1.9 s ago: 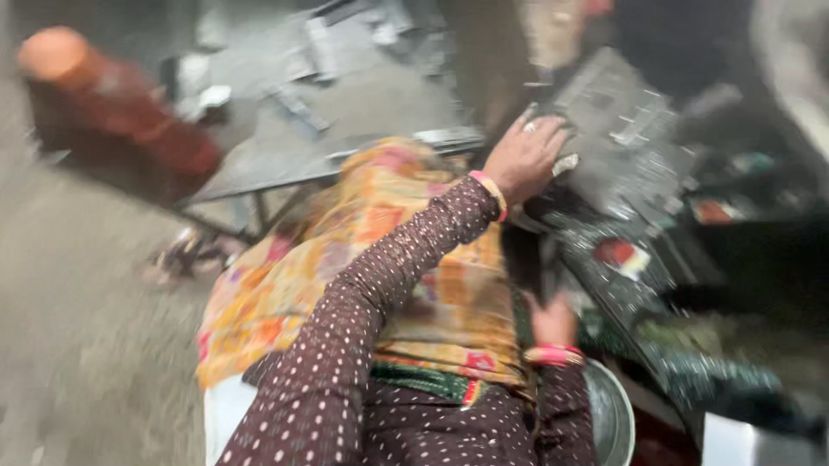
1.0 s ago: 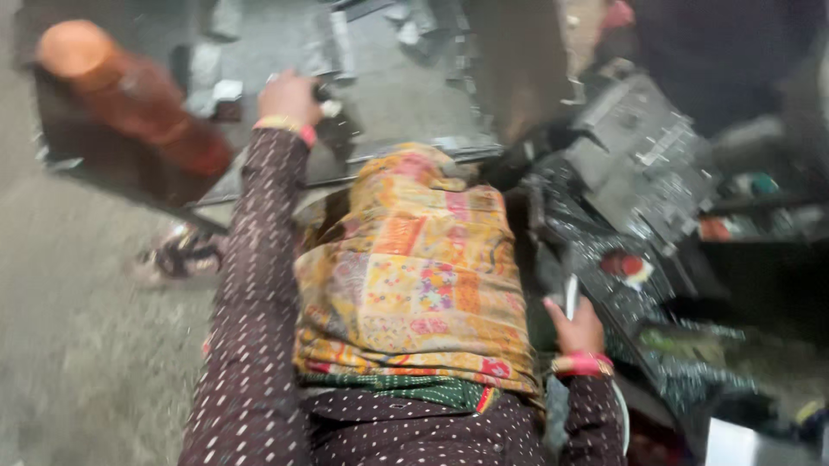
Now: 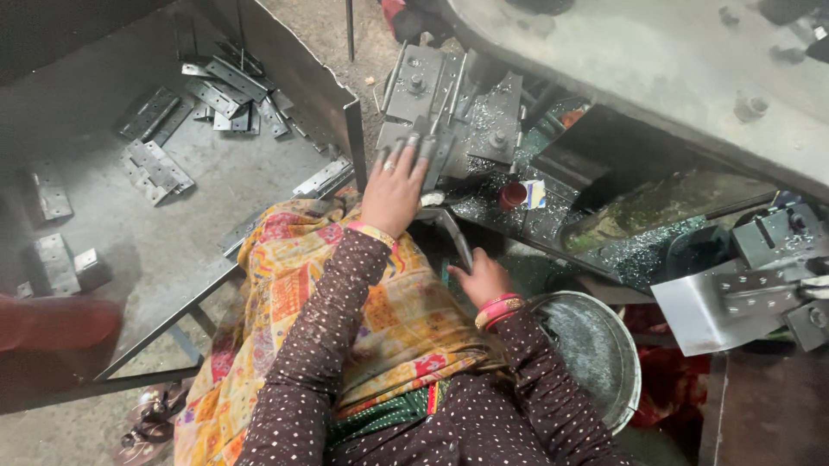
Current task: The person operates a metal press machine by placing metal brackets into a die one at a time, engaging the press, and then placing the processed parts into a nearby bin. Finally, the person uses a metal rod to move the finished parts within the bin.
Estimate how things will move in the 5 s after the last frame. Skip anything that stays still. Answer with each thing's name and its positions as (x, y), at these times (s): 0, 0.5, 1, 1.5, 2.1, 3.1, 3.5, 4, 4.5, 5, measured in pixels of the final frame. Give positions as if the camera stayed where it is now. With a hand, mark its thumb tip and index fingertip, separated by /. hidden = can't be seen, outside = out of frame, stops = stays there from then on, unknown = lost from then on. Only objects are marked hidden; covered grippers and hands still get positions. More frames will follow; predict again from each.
steel hinge with holes: (434, 153) (434, 141) (452, 139) (441, 143) (437, 126) (437, 119) (440, 108) (439, 91) (445, 77) (445, 170)
left hand: (417, 189)/(424, 150) (410, 178)/(423, 162) (440, 140)/(458, 113) (439, 200)/(443, 182) (435, 168)/(434, 149) (438, 158)/(435, 143) (439, 153)/(437, 143) (444, 141)/(445, 132) (443, 120)/(444, 114) (430, 199)/(429, 183)

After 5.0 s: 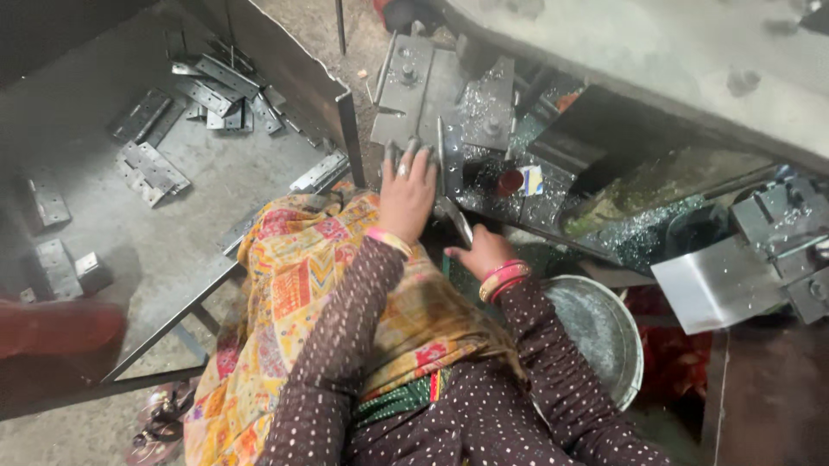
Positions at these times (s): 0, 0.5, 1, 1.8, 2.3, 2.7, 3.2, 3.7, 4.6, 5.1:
steel hinge with holes: (444, 149) (447, 117) (442, 130) (439, 115) (436, 98) (440, 90) (439, 76) (436, 66) (449, 87) (449, 87)
left hand: (428, 181)/(428, 165) (452, 131)/(453, 119) (446, 170)/(429, 144) (429, 151)/(430, 135) (433, 132)/(431, 121) (434, 130)/(434, 117) (436, 119)/(437, 107) (432, 106)/(432, 100) (302, 187)/(327, 122) (223, 259)/(296, 167)
right hand: (446, 252)/(478, 242) (446, 250)/(475, 239) (446, 251)/(476, 241) (444, 258)/(470, 243) (449, 247)/(475, 234) (445, 253)/(473, 239) (445, 251)/(474, 238) (444, 252)/(472, 237) (455, 246)/(472, 217) (296, 345)/(306, 255)

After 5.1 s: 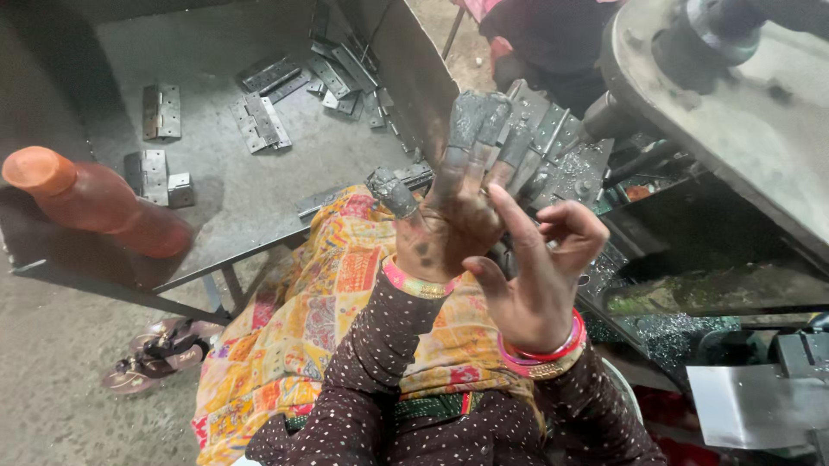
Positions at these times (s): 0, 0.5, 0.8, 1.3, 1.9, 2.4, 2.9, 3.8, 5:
bent steel lever handle: hidden hidden hidden hidden (518, 221) (499, 200) (522, 208) (505, 247) (495, 261)
steel hinge with holes: (254, 127) (254, 127) (254, 127) (254, 127) (254, 127) (245, 116) (319, 129) (521, 169) (535, 138)
left hand: (423, 177)/(494, 129) (410, 216)/(476, 137) (423, 224)/(488, 153) (424, 204)/(499, 148) (392, 133)/(397, 118) (294, 118)/(266, 110) (300, 161)/(300, 149) (506, 206)/(500, 187) (524, 167)/(520, 152)
right hand: (462, 263)/(501, 192) (445, 264)/(482, 194) (449, 258)/(495, 187) (452, 251)/(497, 184) (548, 217)/(578, 204) (542, 220)/(550, 225) (552, 222)/(558, 226) (495, 291)/(522, 280) (484, 291)/(505, 290)

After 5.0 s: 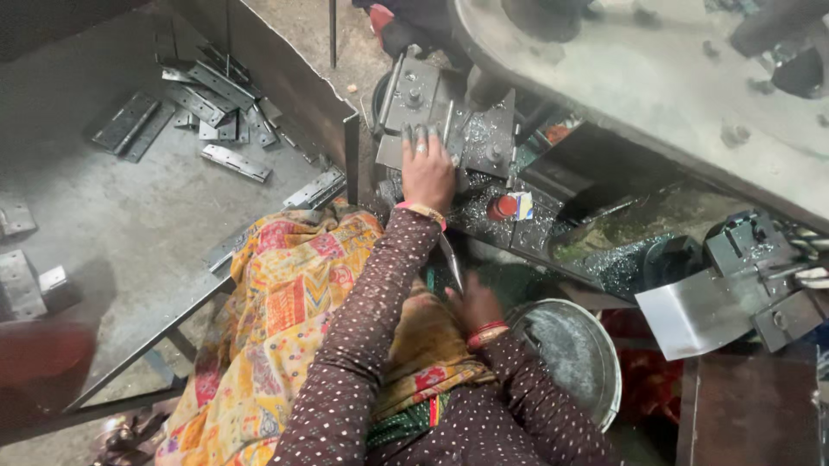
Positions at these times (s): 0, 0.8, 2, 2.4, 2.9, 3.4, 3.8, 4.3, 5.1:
bent steel lever handle: (449, 255) (455, 233) (450, 231) (450, 233) stops
steel hinge with holes: (443, 127) (451, 105) (450, 144) (430, 144) (445, 140) (444, 140) (444, 132) (444, 119) (448, 92)
left hand: (446, 157)/(437, 140) (448, 142)/(446, 133) (451, 165)/(449, 155) (426, 160)/(404, 134) (434, 174)/(433, 152) (436, 174)/(434, 156) (438, 166)/(434, 146) (441, 158)/(434, 139) (443, 130)/(441, 121)
right hand: (447, 290)/(467, 281) (455, 278)/(479, 258) (457, 253)/(482, 226) (454, 259)/(477, 233) (446, 281)/(468, 249) (447, 273)/(473, 255) (449, 273)/(472, 257) (440, 279)/(466, 263) (446, 280)/(472, 266)

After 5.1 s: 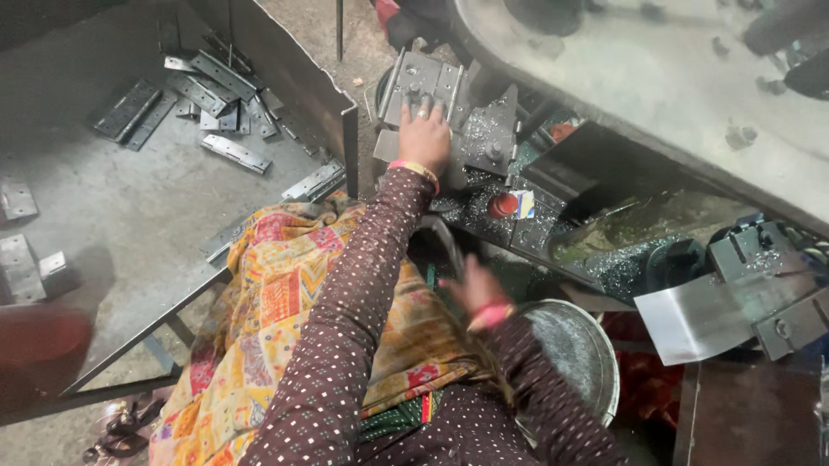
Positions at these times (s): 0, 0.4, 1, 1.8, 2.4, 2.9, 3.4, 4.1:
steel hinge with holes: (448, 93) (448, 102) (448, 102) (448, 102) (448, 102) (448, 102) (448, 102) (456, 76)
steel hinge with holes: (234, 154) (234, 154) (244, 159) (359, 117) (407, 144) (440, 160) (441, 149) (446, 133)
left hand: (442, 132)/(440, 122) (398, 150)/(391, 129) (251, 151)/(260, 141) (341, 144)/(356, 118) (387, 176)/(384, 127) (427, 208)/(427, 170) (433, 193)/(427, 172) (437, 166)/(435, 152)
right hand: (442, 281)/(467, 268) (455, 276)/(483, 251) (458, 251)/(483, 224) (449, 245)/(469, 225) (452, 246)/(469, 229) (450, 247)/(467, 231) (449, 249)/(466, 232) (437, 281)/(459, 258)

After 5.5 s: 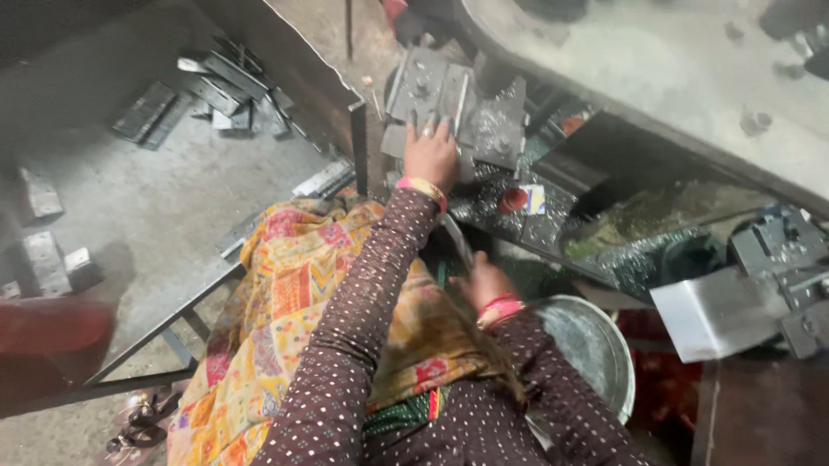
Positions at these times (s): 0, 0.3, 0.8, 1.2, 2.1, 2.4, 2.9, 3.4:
steel hinge with holes: (455, 100) (453, 85) (448, 159) (440, 150) (447, 142) (448, 140) (449, 117) (447, 107)
left hand: (448, 149)/(448, 137) (449, 126)/(447, 117) (443, 198)/(441, 177) (457, 175)/(456, 163) (448, 172)/(442, 155) (443, 183)/(439, 156) (444, 161)/(439, 147) (445, 157)/(443, 144)
right hand: (454, 274)/(478, 261) (451, 277)/(473, 266) (452, 269)/(482, 259) (453, 269)/(483, 258) (450, 278)/(473, 267) (451, 284)/(475, 271) (453, 283)/(475, 271) (446, 288)/(468, 276)

